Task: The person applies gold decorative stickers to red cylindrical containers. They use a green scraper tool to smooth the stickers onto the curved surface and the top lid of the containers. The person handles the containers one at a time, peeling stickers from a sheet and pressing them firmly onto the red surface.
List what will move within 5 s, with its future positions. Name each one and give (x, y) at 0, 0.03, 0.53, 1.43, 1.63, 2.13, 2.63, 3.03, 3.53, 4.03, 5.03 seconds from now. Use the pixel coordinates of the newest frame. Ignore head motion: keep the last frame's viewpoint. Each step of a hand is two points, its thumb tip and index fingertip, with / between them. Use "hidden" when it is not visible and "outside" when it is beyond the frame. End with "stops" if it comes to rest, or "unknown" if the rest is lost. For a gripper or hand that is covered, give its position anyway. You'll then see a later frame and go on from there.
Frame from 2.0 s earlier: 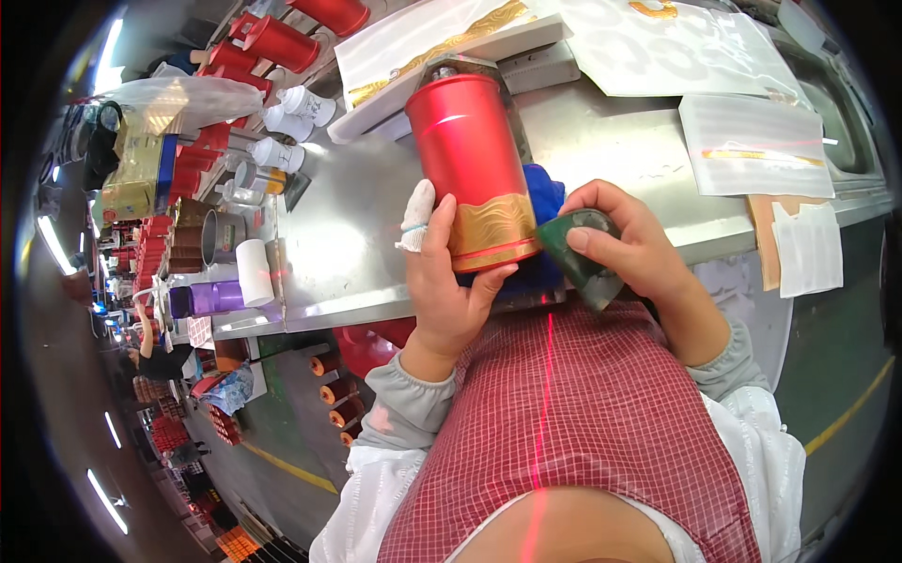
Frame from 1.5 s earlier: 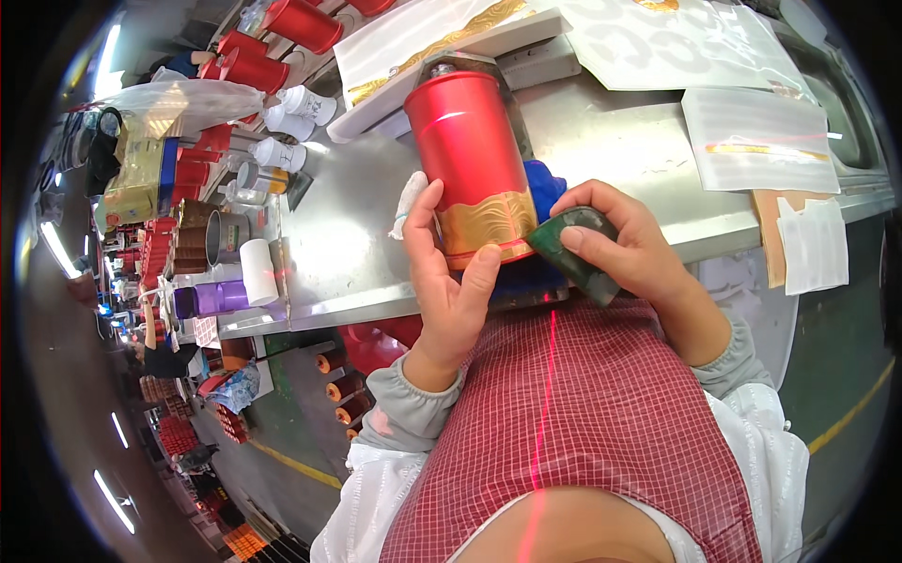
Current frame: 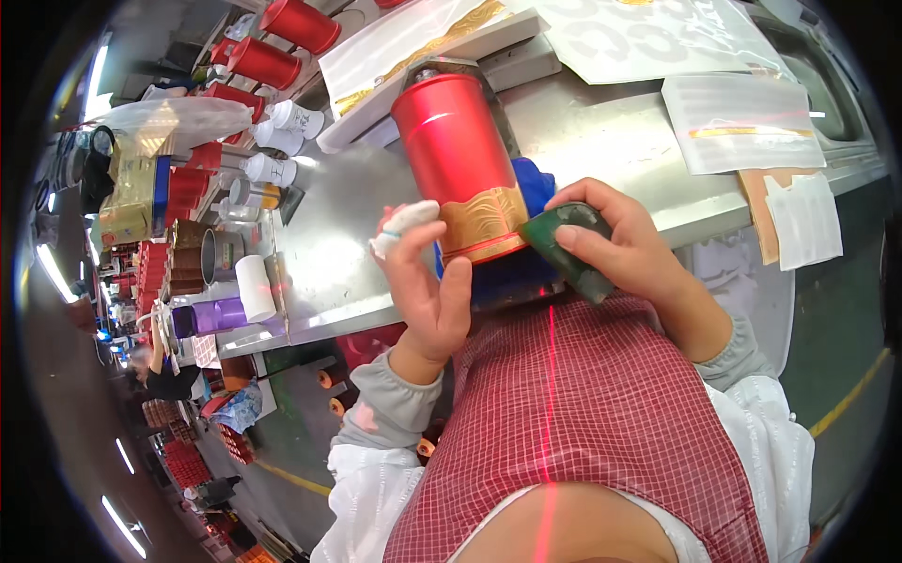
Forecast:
green scraper: (568, 248) (564, 249) (550, 249) (561, 233) (523, 230) (532, 232) (539, 232) (529, 235) (546, 228) (541, 231) (553, 221)
left hand: (468, 260)/(434, 222) (469, 257)/(435, 218) (481, 250)/(440, 205) (477, 253)/(430, 199) (482, 266)/(446, 207) (505, 247)/(436, 190) (471, 285)/(431, 249) (480, 256)/(425, 212) (510, 245)/(441, 187) (467, 259)/(426, 218) (462, 265)/(412, 218)
right hand: (566, 234)/(558, 211) (561, 235)/(553, 212) (548, 238)/(535, 214) (542, 221)/(544, 194) (516, 214)/(522, 186) (524, 209)/(532, 185) (527, 211)/(533, 190) (522, 212)/(529, 188) (534, 208)/(539, 188) (531, 212)/(536, 192) (560, 211)/(553, 179)

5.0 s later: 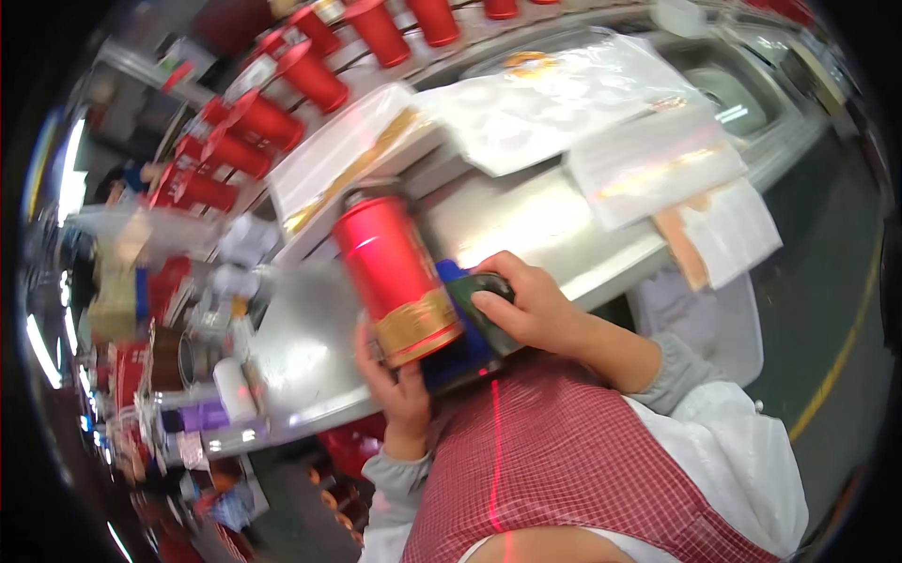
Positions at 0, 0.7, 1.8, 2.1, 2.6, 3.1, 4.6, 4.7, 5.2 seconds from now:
red bottle with gold band: (396, 276) (386, 298) (382, 294) (383, 296) (395, 296) (409, 279) (401, 278) stops
green scraper: (482, 307) hidden hidden hidden hidden hidden (433, 225) stops
small square gold sticker: hidden hidden hidden hidden hidden (520, 57) (396, 257) stops
left hand: (411, 357)/(364, 321) (404, 371)/(350, 342) (400, 373)/(344, 339) (402, 373)/(345, 339) (417, 367)/(362, 335) (451, 352)/(396, 311) (376, 252)/(349, 228) (374, 253)/(347, 228) (378, 259)/(349, 229)
right hand: (485, 297)/(476, 270) (668, 105)/(695, 113) (669, 122)/(652, 103) (671, 117)/(665, 113) (574, 38)/(574, 33) (520, 59)/(518, 52) (404, 251)/(411, 186) (403, 250)/(410, 186) (397, 259)/(411, 189)

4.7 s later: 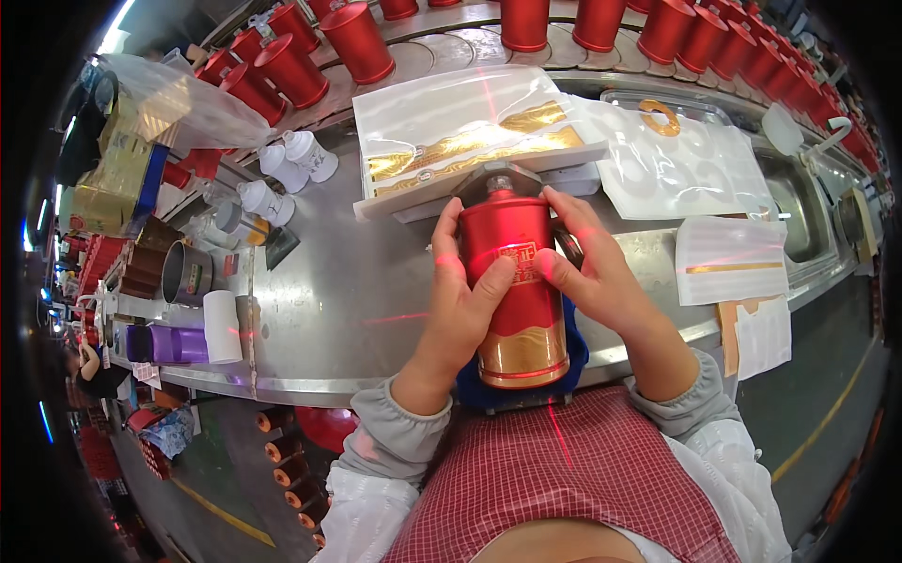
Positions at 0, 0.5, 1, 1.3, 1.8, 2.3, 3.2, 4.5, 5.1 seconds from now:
red bottle with gold band: (514, 287) (514, 289) (515, 288) (513, 288) (513, 289) (513, 289) (522, 290) (533, 299) (516, 291)
green scraper: (567, 245) (567, 248) (564, 245) (591, 255) (581, 268) (584, 238) (597, 240) (601, 232) (572, 241)
left hand: (509, 256)/(459, 204) (516, 265)/(461, 207) (497, 253)/(456, 206) (509, 261)/(461, 207) (495, 254)/(459, 204) (478, 258)/(457, 212) (486, 272)/(509, 220) (550, 267)/(585, 226) (502, 262)/(497, 243)
right hand: (533, 262)/(548, 193) (530, 272)/(547, 195) (538, 258)/(548, 193) (586, 228)/(583, 208) (572, 249)/(563, 230) (573, 224)/(559, 202) (585, 228)/(573, 202) (578, 231)/(570, 205) (564, 235)/(548, 208)

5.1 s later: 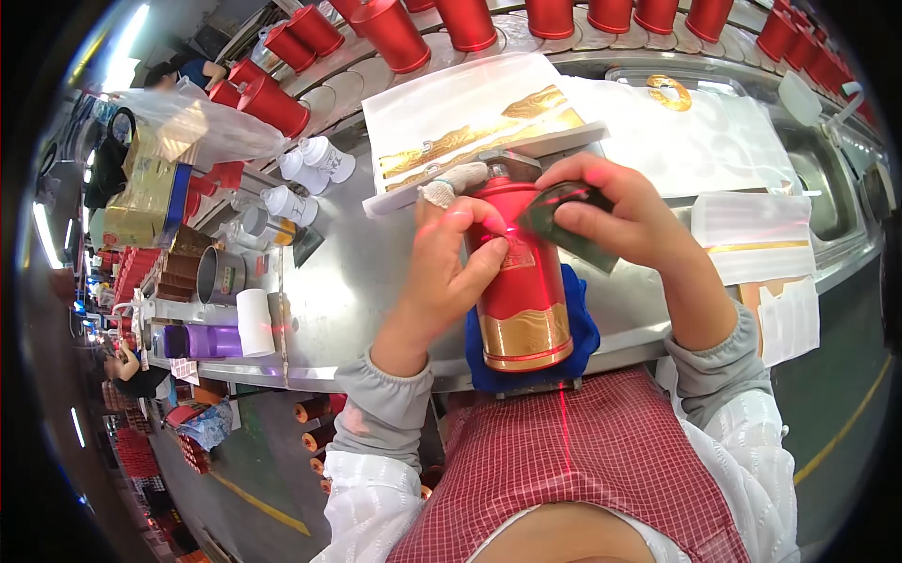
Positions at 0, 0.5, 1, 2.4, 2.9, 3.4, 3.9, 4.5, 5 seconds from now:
left hand: (501, 246)/(496, 228) (506, 252)/(497, 242) (520, 261)/(510, 247) (478, 247)/(470, 206) (502, 239)/(469, 197) (494, 240)/(469, 197) (487, 245)/(464, 199) (497, 249)/(467, 199) (499, 247)/(466, 198)
right hand: (560, 216)/(542, 191) (538, 245)/(542, 230) (538, 250)/(533, 232) (521, 243)/(528, 224) (534, 237)/(555, 224) (531, 242)/(555, 224) (534, 249)/(557, 228) stops

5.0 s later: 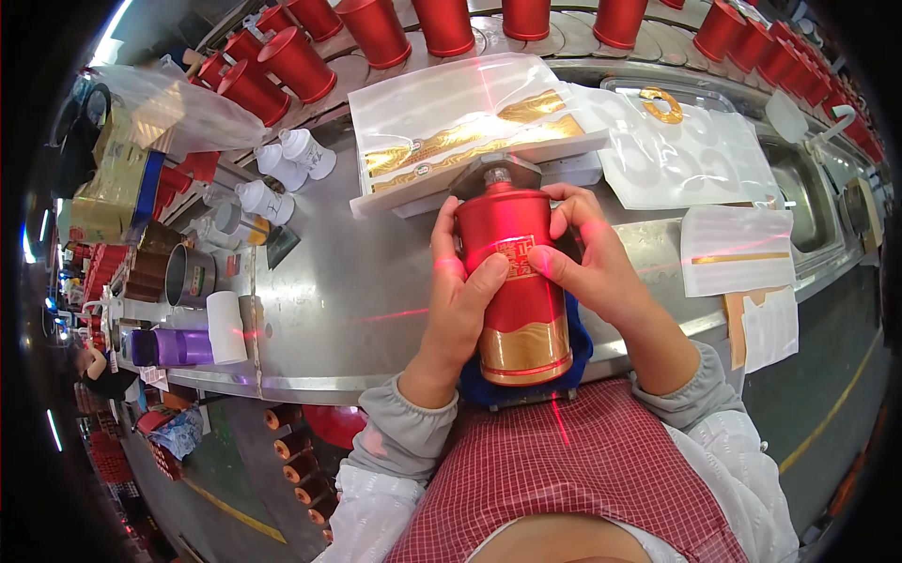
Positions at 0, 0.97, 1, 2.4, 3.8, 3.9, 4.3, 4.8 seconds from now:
red bottle with gold band: (514, 284) (517, 281) (515, 282) (515, 280) (288, 496) (296, 492) (331, 488) (336, 488)
left hand: (499, 256)/(459, 202) (462, 264)/(439, 196) (470, 274)/(443, 195) (420, 231)/(454, 215) (274, 503)/(270, 504) (284, 498)/(282, 501) (320, 496)/(323, 502) (325, 488)/(326, 496)
right hand: (530, 260)/(556, 237) (564, 289)/(559, 269) (570, 256)/(569, 237) (570, 356)/(583, 278) (341, 373)/(301, 353) (344, 368)/(303, 352) (353, 360)/(304, 349) (367, 365)/(316, 351)

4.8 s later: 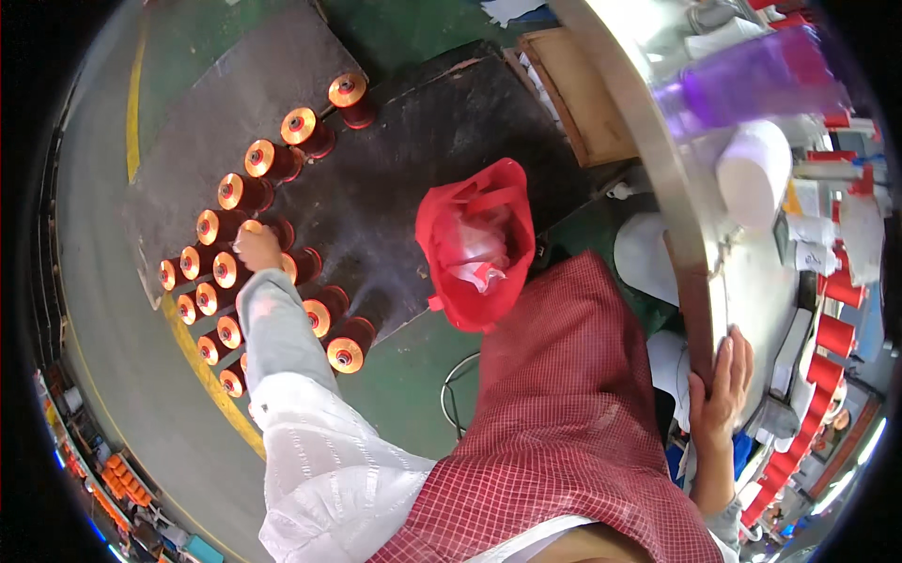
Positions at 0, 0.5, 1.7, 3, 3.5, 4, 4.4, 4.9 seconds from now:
plain red bottle: hidden hidden (845, 378) (763, 408) (767, 398) (764, 408) (764, 415) (752, 416)
left hand: (264, 225)/(252, 231) (646, 393)/(656, 373) (739, 415)/(767, 387) (803, 386)/(787, 383) (802, 381)/(791, 344) (742, 445)/(777, 396) (746, 444)/(787, 390) (743, 440)/(783, 383)
right hand: (699, 375)/(726, 337) (786, 392)/(797, 377) (868, 391)/(865, 399) (777, 428)/(778, 388) (765, 434)/(778, 386) (730, 425)/(782, 385) (730, 434)/(784, 400) (768, 448)/(778, 435)

